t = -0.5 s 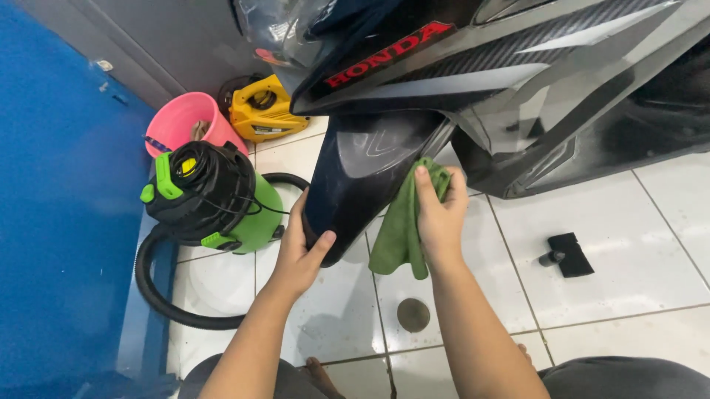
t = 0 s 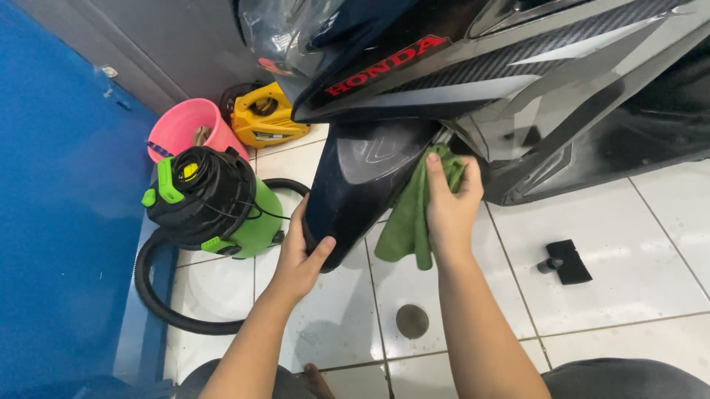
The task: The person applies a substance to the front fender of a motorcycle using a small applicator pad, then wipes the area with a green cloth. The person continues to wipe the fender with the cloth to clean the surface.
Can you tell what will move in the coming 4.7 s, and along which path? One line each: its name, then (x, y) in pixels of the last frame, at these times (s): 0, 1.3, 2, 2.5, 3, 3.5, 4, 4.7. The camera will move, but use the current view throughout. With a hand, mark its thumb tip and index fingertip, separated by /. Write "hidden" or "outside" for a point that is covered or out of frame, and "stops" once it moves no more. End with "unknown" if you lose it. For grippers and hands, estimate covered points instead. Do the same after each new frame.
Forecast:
left hand: (334, 234)/(309, 195) (360, 259)/(311, 194) stops
right hand: (429, 160)/(436, 172) (437, 157)/(441, 174) (443, 155)/(444, 171) (456, 147)/(453, 157) (462, 141)/(458, 149) (462, 139)/(458, 146) (456, 144)/(452, 149) (437, 162)/(439, 179)

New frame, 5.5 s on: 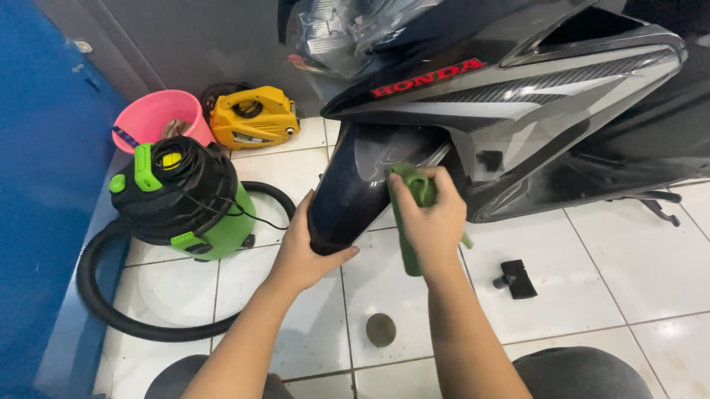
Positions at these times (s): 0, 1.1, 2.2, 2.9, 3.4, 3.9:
green cloth: (413, 211) (422, 215) (430, 215) (412, 237) (419, 233) (409, 206)
right hand: (392, 179)/(413, 177) (415, 175)/(416, 150) (427, 164)/(428, 145) (402, 187)/(403, 166) (411, 179)/(415, 159) (403, 190)/(405, 152)

